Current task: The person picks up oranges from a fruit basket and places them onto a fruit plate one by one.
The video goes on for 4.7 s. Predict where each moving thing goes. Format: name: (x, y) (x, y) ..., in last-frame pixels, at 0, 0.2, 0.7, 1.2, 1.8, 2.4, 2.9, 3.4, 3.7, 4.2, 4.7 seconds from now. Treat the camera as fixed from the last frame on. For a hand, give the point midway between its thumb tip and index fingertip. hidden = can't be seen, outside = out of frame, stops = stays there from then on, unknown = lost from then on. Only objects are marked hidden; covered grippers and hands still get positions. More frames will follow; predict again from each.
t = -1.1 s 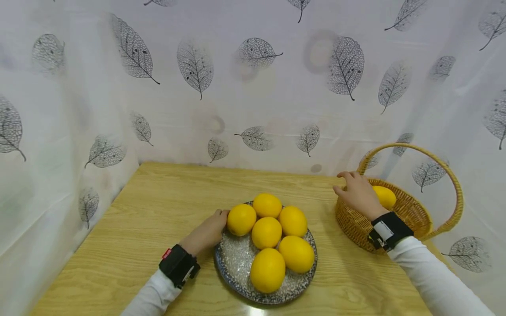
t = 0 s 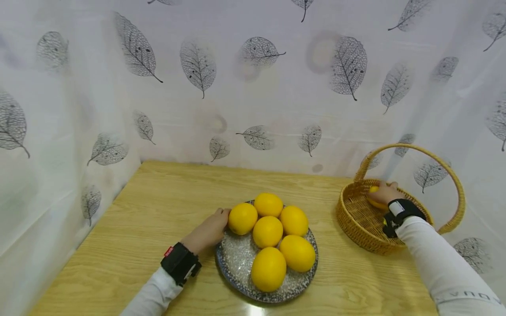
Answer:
orange: (379, 197) (377, 196) (376, 198) (375, 198) (372, 200) (364, 192) (342, 196) (294, 214) (266, 231) (241, 252) (240, 257)
right hand: (377, 190) (377, 192) (375, 192) (373, 194) (370, 195) (359, 190) (336, 193) (288, 211) (258, 230) (232, 256) (231, 260)

